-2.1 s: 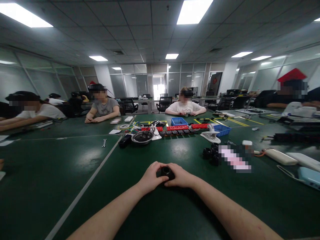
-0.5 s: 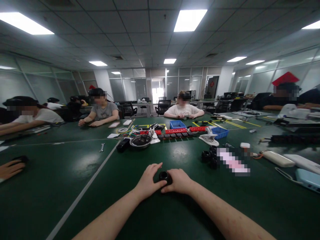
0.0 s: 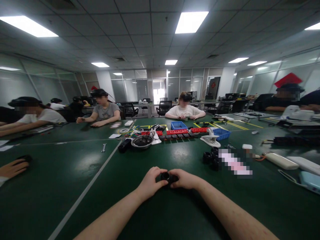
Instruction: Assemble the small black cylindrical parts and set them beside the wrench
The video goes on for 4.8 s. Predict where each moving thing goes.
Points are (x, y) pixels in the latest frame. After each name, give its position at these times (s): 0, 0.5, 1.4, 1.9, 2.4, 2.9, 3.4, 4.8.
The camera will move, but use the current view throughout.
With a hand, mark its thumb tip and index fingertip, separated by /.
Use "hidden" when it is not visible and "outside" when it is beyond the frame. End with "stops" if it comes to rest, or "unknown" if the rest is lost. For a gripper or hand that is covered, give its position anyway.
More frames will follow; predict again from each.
left hand: (167, 182)/(168, 172) (168, 185)/(166, 168) (165, 180)/(163, 167) (166, 183)/(164, 173) (166, 183)/(168, 171) (167, 181)/(164, 171) (167, 184)/(168, 171) (168, 184)/(171, 172)
right hand: (172, 188)/(168, 181) (166, 191)/(163, 172) (166, 188)/(165, 168) (164, 188)/(168, 178) (170, 188)/(165, 179) (162, 186)/(167, 175) (169, 188)/(167, 180) (170, 189)/(167, 179)

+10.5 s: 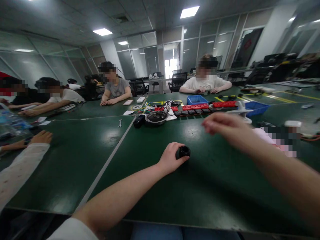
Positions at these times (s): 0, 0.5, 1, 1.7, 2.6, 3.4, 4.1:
left hand: (188, 157)/(185, 147) (188, 157)/(188, 146) (186, 157)/(188, 144) (187, 158)/(189, 147) (186, 159)/(189, 147) (187, 161)/(190, 149) (188, 162)/(191, 150)

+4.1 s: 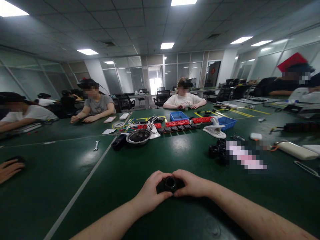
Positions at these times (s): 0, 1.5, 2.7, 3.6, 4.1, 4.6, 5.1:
black cylindrical assembly: (170, 184) (147, 166) (137, 162) (112, 153) (112, 154) (107, 155) (108, 156)
left hand: (171, 194)/(173, 178) (152, 169)/(145, 163) (144, 166)/(140, 161) (116, 150)/(110, 146) (119, 153)/(114, 149) (113, 153)/(108, 151) (138, 161)/(135, 149)
right hand: (175, 198)/(172, 185) (173, 185)/(170, 171) (176, 168)/(173, 161) (175, 165)/(172, 164) (174, 167)/(171, 167) (175, 168)/(172, 167) (206, 131)/(206, 130)

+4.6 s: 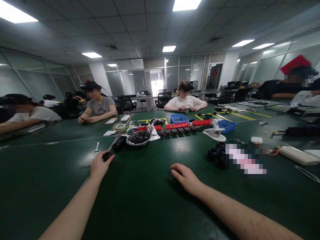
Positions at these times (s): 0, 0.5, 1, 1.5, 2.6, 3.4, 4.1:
left hand: (113, 155)/(108, 152) (137, 163)/(134, 151) unknown
right hand: (172, 171)/(170, 170) (204, 134)/(204, 133) unknown

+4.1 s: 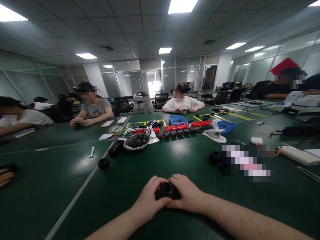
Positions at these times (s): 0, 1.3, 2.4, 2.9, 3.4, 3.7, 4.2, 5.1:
left hand: (170, 199)/(169, 186) (170, 202)/(169, 186) (170, 202)/(170, 185) (171, 203)/(170, 186) (170, 202)/(168, 186) (171, 206)/(172, 183) (169, 208)/(171, 187) (168, 201)/(168, 185)
right hand: (167, 209)/(170, 190) (169, 207)/(170, 192) (173, 204)/(172, 192) (171, 211)/(167, 191) (167, 205)/(171, 190) (174, 209)/(165, 191) (172, 213)/(171, 192) (168, 207)/(169, 189)

